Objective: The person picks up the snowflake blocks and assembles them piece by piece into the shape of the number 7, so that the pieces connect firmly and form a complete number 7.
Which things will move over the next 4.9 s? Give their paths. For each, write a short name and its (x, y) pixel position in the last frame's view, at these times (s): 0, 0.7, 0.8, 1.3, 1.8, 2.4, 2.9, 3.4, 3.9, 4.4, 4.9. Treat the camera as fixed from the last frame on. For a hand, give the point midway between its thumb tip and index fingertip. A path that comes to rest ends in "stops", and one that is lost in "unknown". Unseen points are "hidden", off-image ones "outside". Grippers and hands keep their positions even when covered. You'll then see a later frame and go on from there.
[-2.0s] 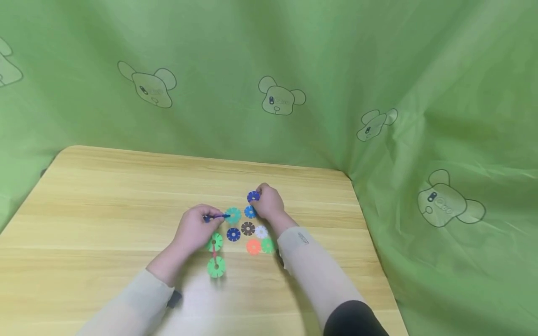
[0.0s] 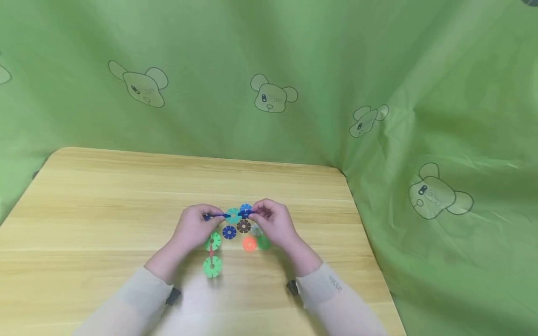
dark blue snowflake block: (246, 213) (247, 216) (247, 215) (244, 214) (234, 216) (232, 218) (232, 219) (234, 222) (233, 220) stops
light blue snowflake block: (245, 208) (245, 208) (245, 208) (245, 208) (245, 208) (245, 208) (248, 209) (253, 209) (255, 212) (252, 217) (248, 217)

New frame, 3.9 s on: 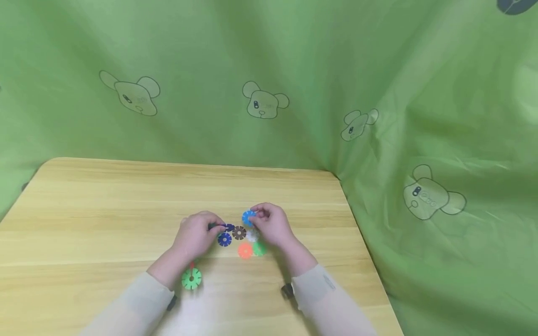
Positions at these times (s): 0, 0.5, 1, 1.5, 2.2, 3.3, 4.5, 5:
light blue snowflake block: (249, 218) (245, 223) (241, 223) (239, 224) (235, 222) (235, 226) (232, 223) (233, 219)
white snowflake block: (252, 235) (252, 235) (252, 235) (252, 235) (252, 235) (254, 235) (245, 221) (245, 217)
right hand: (263, 214) (261, 220) (258, 221) (255, 222) (273, 223) (268, 237) (263, 221) (262, 218)

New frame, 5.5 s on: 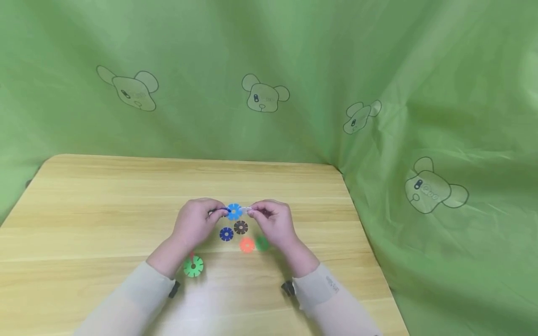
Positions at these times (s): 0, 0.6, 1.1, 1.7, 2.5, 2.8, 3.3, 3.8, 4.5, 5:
multicolored snowflake block assembly: (203, 233) (201, 230) (193, 220) stops
white snowflake block: (245, 209) (244, 204) (234, 204) (234, 207) stops
brown snowflake block: (240, 227) (240, 227) (240, 227) (240, 227) (243, 222) (250, 208) (248, 208) stops
right hand: (263, 210) (260, 205) (259, 207) (254, 228) (258, 219) (267, 204) (265, 205) stops

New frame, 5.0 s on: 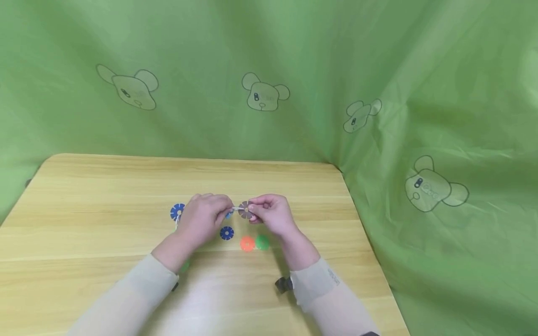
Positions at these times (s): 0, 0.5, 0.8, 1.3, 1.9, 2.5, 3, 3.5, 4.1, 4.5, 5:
brown snowflake block: (245, 209) (241, 209) (239, 213) (238, 217) (239, 216) (235, 214) stops
orange snowflake block: (248, 244) (248, 244) (248, 244) (248, 244) (248, 244) (248, 232) (252, 213) (248, 213) stops
right hand: (262, 206) (262, 204) (265, 216) (259, 240) (261, 243) (262, 229) (269, 212) (266, 213) (266, 212) (266, 210) (275, 233)

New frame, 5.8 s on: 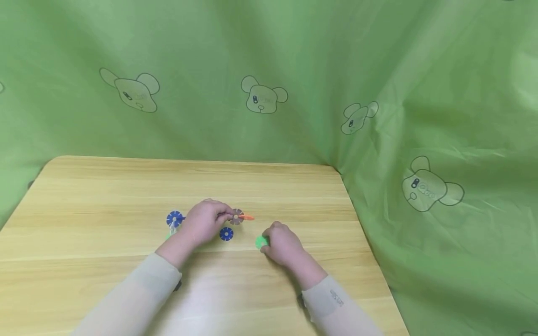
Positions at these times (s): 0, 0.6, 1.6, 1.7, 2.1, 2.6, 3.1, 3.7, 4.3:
multicolored snowflake block assembly: (192, 223) (188, 222) (184, 224) (184, 224) (180, 220) (180, 220) (179, 218) (172, 215) (166, 217)
orange snowflake block: (247, 217) (243, 213) (238, 215) (238, 214) (238, 213) (239, 214) (234, 214) (229, 208) (223, 204)
green snowflake block: (261, 243) (261, 240) (252, 214) (251, 216) (249, 212) (250, 215) (245, 214) (236, 208) (230, 204)
left hand: (247, 215) (242, 212) (237, 213) (238, 214) (245, 212) (247, 215) (246, 212) (242, 208) (238, 204)
right hand: (276, 242) (275, 238) (268, 212) (267, 212) (266, 210) (267, 212) (262, 211) (251, 221) (240, 228)

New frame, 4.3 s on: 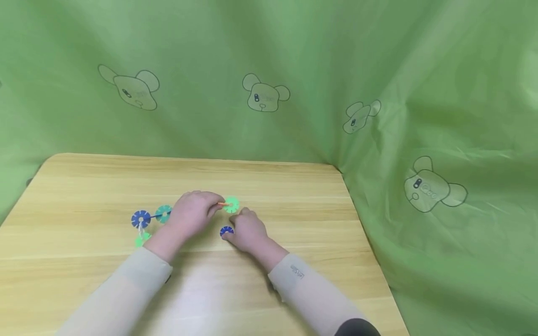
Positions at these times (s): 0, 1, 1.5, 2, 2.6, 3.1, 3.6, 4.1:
multicolored snowflake block assembly: (166, 217) (163, 220) (163, 222) (167, 223) (171, 222) (173, 225) (175, 228) (175, 229)
orange snowflake block: (224, 203) (220, 206) (219, 207) (223, 209) (226, 211) (229, 212) stops
green snowflake block: (231, 204) (228, 206) (227, 208) (231, 210) (235, 212) (237, 214) stops
dark blue snowflake block: (227, 232) (229, 232) (238, 228) (249, 211) (247, 211) (249, 213) (249, 215) (249, 218)
left hand: (239, 203) (235, 204) (234, 206) (237, 209) (240, 211) (242, 214) stops
right hand: (240, 227) (243, 233) (253, 224) (266, 209) (264, 211) (265, 213) stops

